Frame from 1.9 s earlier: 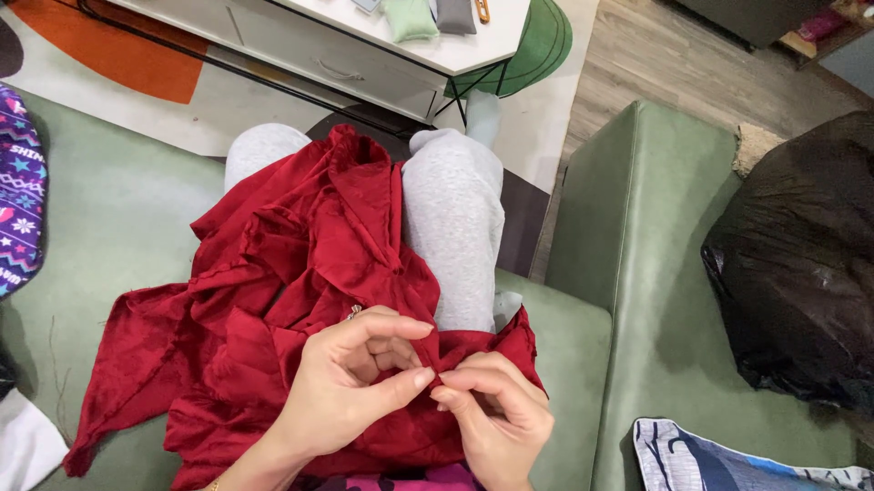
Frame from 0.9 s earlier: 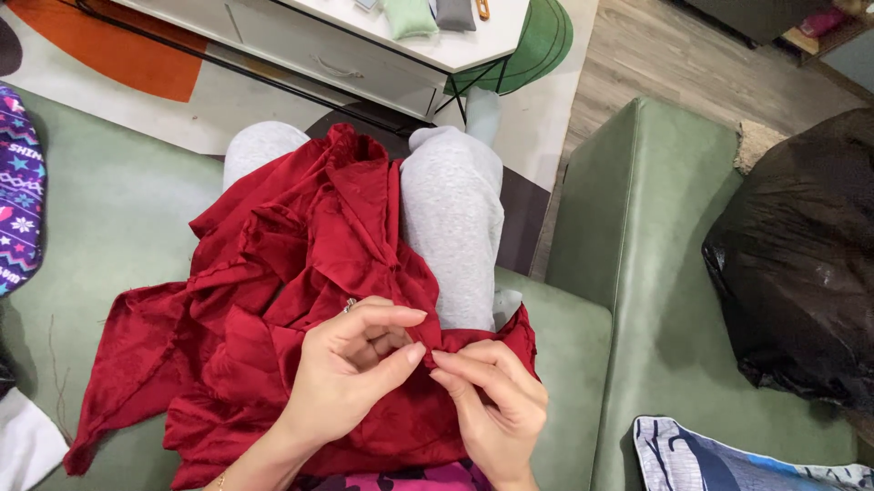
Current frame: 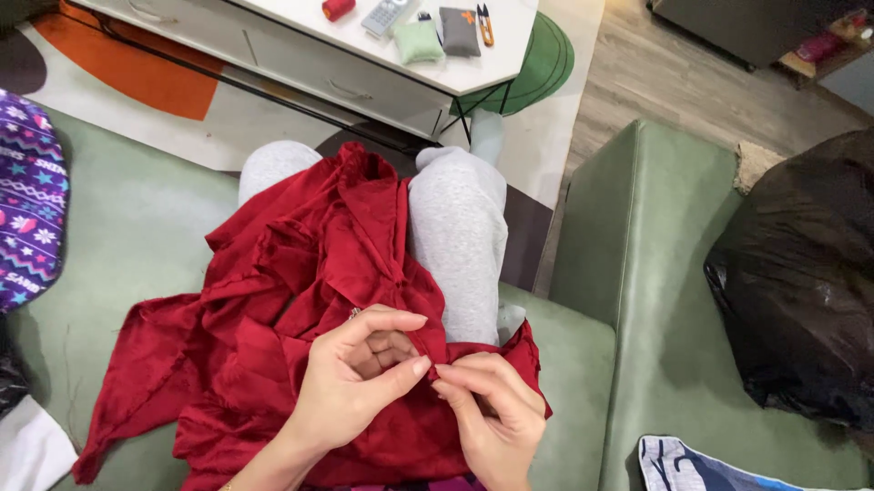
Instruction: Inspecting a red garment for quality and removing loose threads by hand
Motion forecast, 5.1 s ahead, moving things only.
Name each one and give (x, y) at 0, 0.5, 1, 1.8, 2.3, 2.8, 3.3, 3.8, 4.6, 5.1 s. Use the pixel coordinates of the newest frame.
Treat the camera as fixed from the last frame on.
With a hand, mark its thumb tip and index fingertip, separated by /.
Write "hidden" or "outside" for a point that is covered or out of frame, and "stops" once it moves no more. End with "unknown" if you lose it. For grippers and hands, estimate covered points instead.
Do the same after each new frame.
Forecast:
red satin garment: (317, 321) (315, 324) (317, 323) (313, 323) (312, 323) (311, 323) (309, 325) (312, 323) (311, 332) (317, 339)
sewing needle with thread: hidden hidden hidden hidden (428, 320) (436, 320) (465, 273) (491, 232) hidden hidden
left hand: (426, 367)/(423, 324) (424, 366)/(422, 321) (424, 367)/(420, 320) (419, 367)/(419, 316) (433, 365)/(439, 324) (426, 362)/(431, 309) (416, 357)/(421, 303) (429, 350)/(436, 340) (463, 334)/(458, 342) (402, 296)/(438, 284)
right hand: (436, 376)/(438, 372) (440, 379)/(436, 371) (443, 378)/(438, 370) (439, 370)/(433, 370) (443, 345)/(448, 345) (435, 326)/(446, 332) (529, 235)/(526, 253) (505, 230)/(510, 236) (518, 357)/(515, 357) (541, 358)/(547, 355)

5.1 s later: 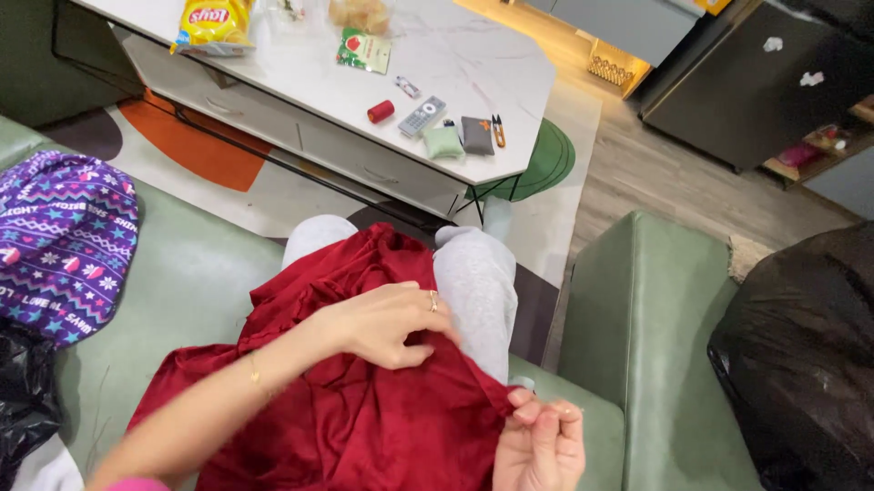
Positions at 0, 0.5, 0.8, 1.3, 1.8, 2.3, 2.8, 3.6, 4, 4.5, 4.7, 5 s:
red satin garment: (348, 382) (376, 361) (355, 378) (359, 368) (362, 360) stops
left hand: (426, 347)/(458, 339) (497, 330)/(532, 335) (414, 336)/(428, 332) (446, 408)/(461, 376) (436, 411)/(442, 381) (439, 424)/(440, 382) (440, 426)/(442, 381) (439, 425)/(441, 383) (442, 431)/(437, 373) (432, 417)/(437, 386) (433, 420)/(435, 388) (435, 424)/(441, 382)

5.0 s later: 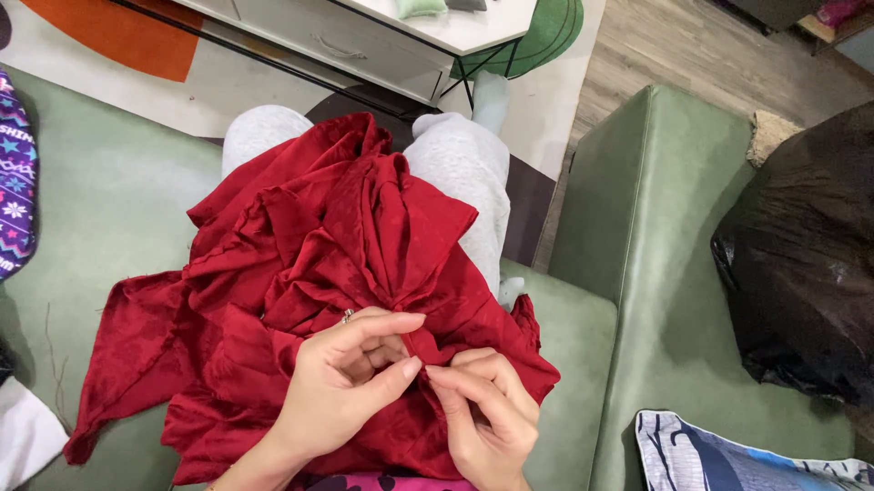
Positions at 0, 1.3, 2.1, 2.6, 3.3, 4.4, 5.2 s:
left hand: (418, 368)/(422, 321) (422, 365)/(426, 323) (411, 351)/(415, 316) (415, 357)/(417, 310) (415, 359)/(418, 319) stops

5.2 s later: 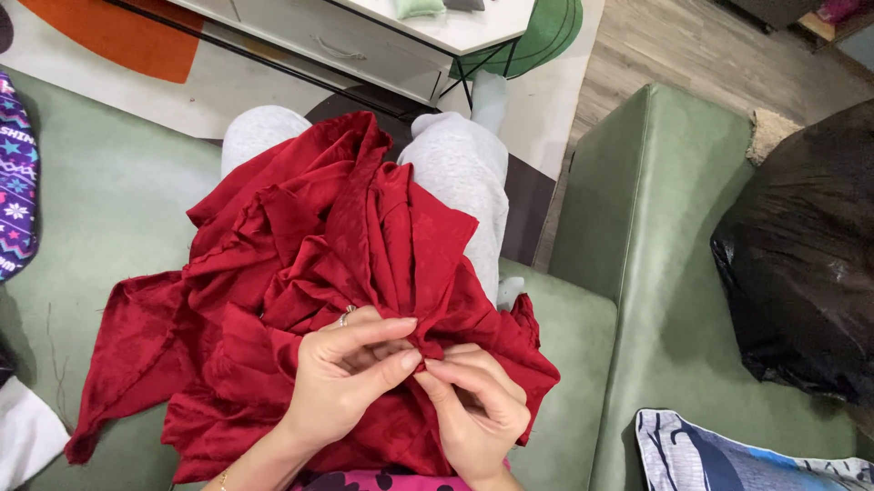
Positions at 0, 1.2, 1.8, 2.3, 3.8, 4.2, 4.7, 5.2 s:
red satin garment: (324, 296) (322, 297) (322, 298) (323, 301) (325, 314) (325, 313) (315, 313) (333, 340)
sewing needle with thread: hidden hidden (430, 344) (436, 323) (458, 202) (454, 204) hidden hidden
left hand: (415, 362)/(414, 325) (410, 361)/(409, 320) (424, 366)/(432, 325) (425, 349)/(437, 318) (435, 351)/(453, 343) (415, 344)/(438, 343) (431, 338)/(446, 305) (254, 392)/(206, 453)
right hand: (418, 371)/(429, 367) (428, 366)/(423, 367) (437, 352)/(440, 355) (438, 334)/(441, 323) (470, 198)/(473, 205) (469, 198)/(469, 205) (469, 347)/(489, 317) (611, 392)/(602, 348)

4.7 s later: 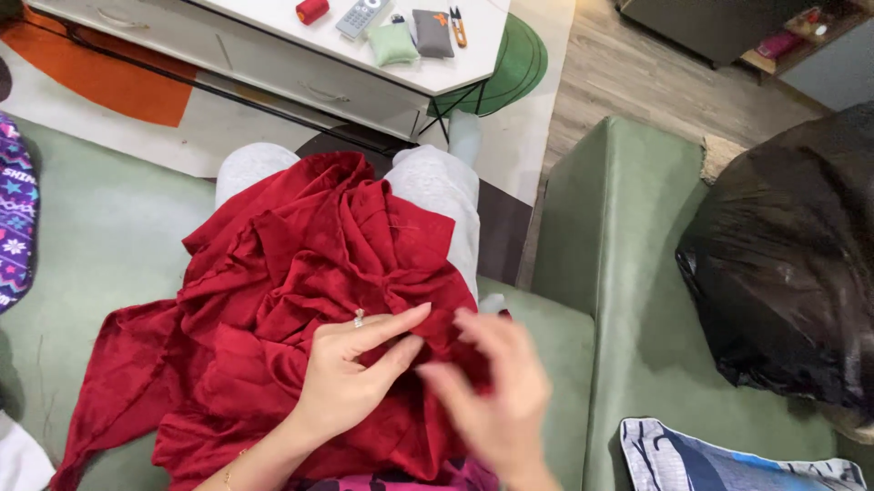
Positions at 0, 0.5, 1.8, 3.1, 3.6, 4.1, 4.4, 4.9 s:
red satin garment: (307, 321) (324, 341) (312, 325) (314, 331) (311, 330) (313, 341) stops
left hand: (413, 340)/(425, 308) (254, 382)/(211, 436) (463, 342)/(467, 344) (476, 351)/(456, 348) (439, 359)/(418, 344) (469, 346)/(462, 266) (543, 205)/(545, 141) (297, 81)/(296, 84)
right hand: (448, 346)/(463, 316) (580, 384)/(568, 342) (482, 326)/(475, 321) (656, 457)/(654, 454) unknown

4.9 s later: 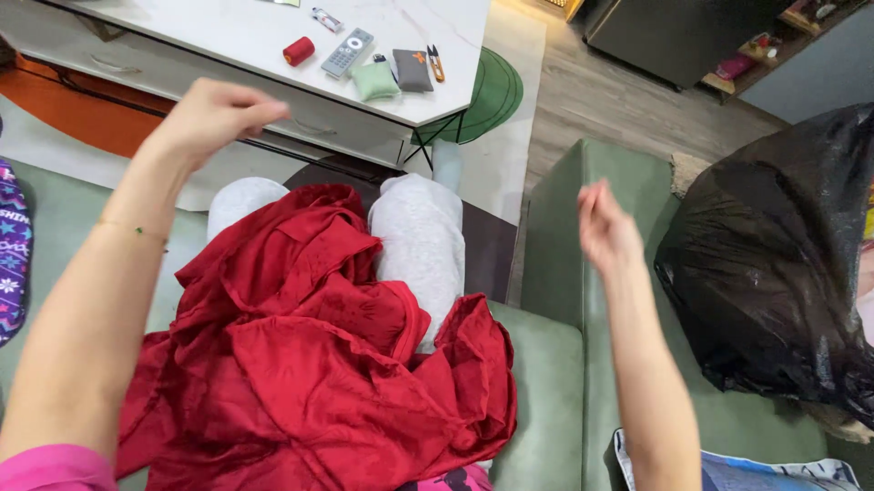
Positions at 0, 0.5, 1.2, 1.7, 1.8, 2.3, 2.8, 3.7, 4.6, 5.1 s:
red satin garment: (311, 352) (311, 352) (311, 346) (283, 357) (283, 356) (291, 352) (313, 343) (294, 354) (288, 355) (298, 356)
left hand: (287, 114)/(286, 117) (231, 204)/(237, 187) (282, 323)/(284, 328) (346, 353)/(343, 345) (344, 352)/(350, 333) (353, 344)/(316, 352) (201, 295)/(170, 322) (298, 302)/(251, 321) (332, 282)/(287, 305) (360, 282)/(325, 304)
right hand: (599, 195)/(600, 183) (531, 312)/(529, 305) (556, 373)/(546, 376) (348, 364)/(351, 319) (364, 350)/(358, 339) (360, 346)/(352, 337) (534, 374)/(530, 376) (432, 350)/(427, 354) (474, 334)/(467, 338) (361, 297)/(345, 291)

